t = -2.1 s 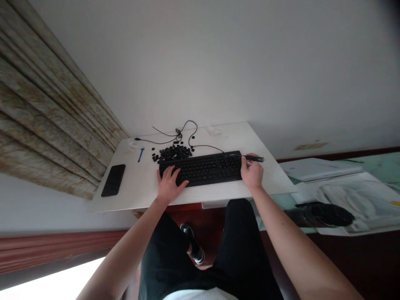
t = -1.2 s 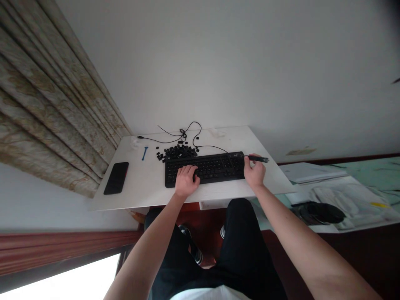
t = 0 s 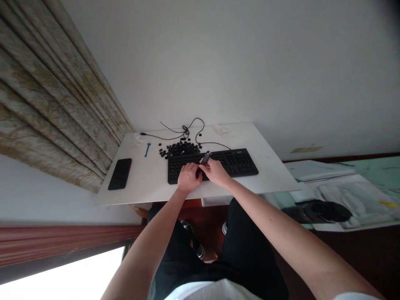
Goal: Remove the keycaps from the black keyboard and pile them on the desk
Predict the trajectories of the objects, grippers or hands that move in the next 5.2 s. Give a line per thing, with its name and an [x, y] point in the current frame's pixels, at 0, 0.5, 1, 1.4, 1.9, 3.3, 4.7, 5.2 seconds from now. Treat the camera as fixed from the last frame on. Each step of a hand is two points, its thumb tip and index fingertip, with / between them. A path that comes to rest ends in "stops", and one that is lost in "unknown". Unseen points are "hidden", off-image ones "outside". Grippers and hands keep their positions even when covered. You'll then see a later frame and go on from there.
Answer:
black keycap puller: [205, 159] [213, 165] [268, 156] [269, 156] [270, 156] [206, 154] [275, 158] [273, 157]
black keycap: hidden hidden [197, 165] [190, 142] hidden hidden hidden hidden
black keycap: hidden hidden hidden hidden hidden hidden [203, 168] [183, 141]
left hand: [200, 174]/[200, 170] [199, 171]/[201, 171] [197, 166]/[199, 162] [190, 148]/[192, 140] [201, 170]/[203, 165] [203, 172]/[203, 169] [202, 170]/[204, 169] [184, 144]/[183, 142]
right hand: [200, 166]/[199, 165] [208, 168]/[205, 166] [258, 155]/[257, 155] [258, 154]/[257, 155] [258, 154]/[257, 155] [202, 162]/[203, 162] [263, 155]/[262, 158] [262, 155]/[262, 157]

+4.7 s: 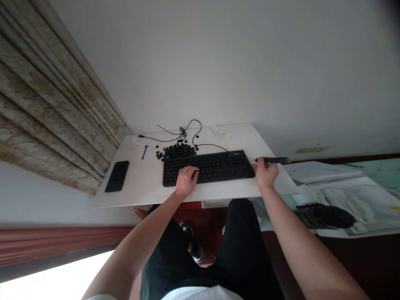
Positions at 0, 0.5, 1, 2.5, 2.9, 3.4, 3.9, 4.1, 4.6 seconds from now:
black keycap puller: [272, 160] [271, 159] [271, 160] [210, 161] [216, 161] [204, 156] [208, 160] [212, 163] [206, 157]
black keycap: [198, 171] [179, 144] hidden hidden hidden hidden hidden hidden hidden
left hand: [196, 173]/[199, 172] [179, 146]/[179, 144] [204, 175]/[207, 169] [203, 175]/[204, 173] [203, 175]/[205, 171] [199, 172]/[202, 171] [202, 174]/[203, 171] stops
right hand: [260, 157]/[259, 160] [259, 157]/[259, 159] [259, 157]/[259, 159] [204, 168]/[203, 167] [206, 166]/[207, 165] [202, 164]/[203, 163] [203, 167]/[202, 166] [205, 170]/[204, 169] [203, 165]/[202, 165]

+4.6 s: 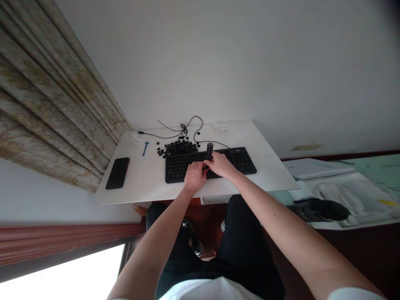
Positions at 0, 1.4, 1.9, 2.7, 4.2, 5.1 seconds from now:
black keycap puller: [209, 153] [237, 155] [267, 155] [265, 154] [224, 152] [221, 163]
black keycap: hidden [205, 166] [197, 155] [167, 141] hidden hidden
left hand: [205, 171]/[205, 168] [202, 168]/[206, 167] [195, 157]/[198, 154] [168, 143]/[168, 140] [205, 172]/[210, 161] [210, 170]/[213, 167]
right hand: [206, 162]/[205, 162] [229, 156]/[228, 156] [255, 152]/[255, 154] [256, 152]/[255, 154] [216, 158]/[217, 160] [213, 167]/[211, 166]

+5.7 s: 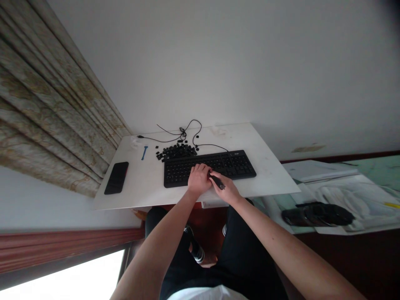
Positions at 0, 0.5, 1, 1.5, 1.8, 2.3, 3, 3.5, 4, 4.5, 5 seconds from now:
black keycap puller: [217, 181] [220, 160] [215, 153] [216, 157] [219, 166] [217, 181] [268, 159] [270, 159] [270, 158] [272, 160] [227, 158]
black keycap: hidden hidden hidden hidden hidden hidden [209, 169] [200, 151] hidden hidden hidden
left hand: [210, 175]/[211, 173] [209, 175]/[211, 169] [208, 175]/[210, 168] [208, 175]/[210, 170] [209, 174]/[210, 172] [209, 175]/[210, 174] [207, 171]/[211, 168] [199, 153]/[202, 151] [199, 159]/[206, 155] [206, 174]/[211, 169] [209, 176]/[212, 169]
right hand: [211, 181]/[207, 176] [211, 165]/[212, 165] [208, 161]/[210, 163] [211, 165]/[211, 165] [211, 172]/[210, 171] [211, 180]/[208, 177] [256, 157]/[255, 159] [258, 156]/[256, 159] [258, 156]/[256, 159] [260, 155]/[259, 160] [219, 164]/[221, 166]

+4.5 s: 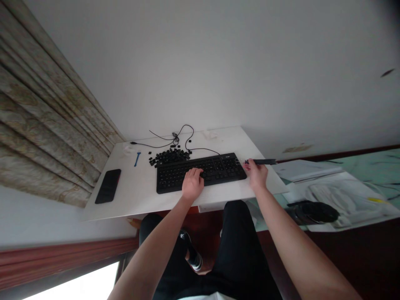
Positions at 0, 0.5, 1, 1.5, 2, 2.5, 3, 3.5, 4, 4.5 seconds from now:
black keycap puller: [261, 162] [218, 161] [212, 160] [213, 170] [213, 183] [213, 185] [209, 160] [214, 158] [215, 162] [215, 171]
right hand: [249, 157]/[249, 162] [210, 167]/[212, 169] [207, 169]/[208, 170] [206, 174]/[205, 173] [207, 183]/[203, 178] [206, 184]/[202, 181] [204, 167]/[205, 166] [205, 164]/[207, 164] [206, 168]/[208, 167] [206, 175]/[207, 175]

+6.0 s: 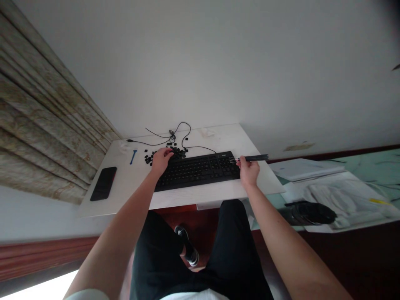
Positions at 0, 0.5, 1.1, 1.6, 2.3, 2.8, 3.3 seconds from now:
black keycap: [172, 152] [153, 151] [147, 157] [147, 158] [148, 160] hidden hidden
left hand: [172, 154]/[172, 151] [153, 153]/[154, 151] [146, 158]/[147, 158] unknown
right hand: [241, 156]/[241, 159] [241, 156]/[241, 159] [241, 156]/[241, 159] [241, 156]/[241, 159] [241, 156]/[242, 159] [241, 156]/[242, 159] [231, 157]/[233, 160]

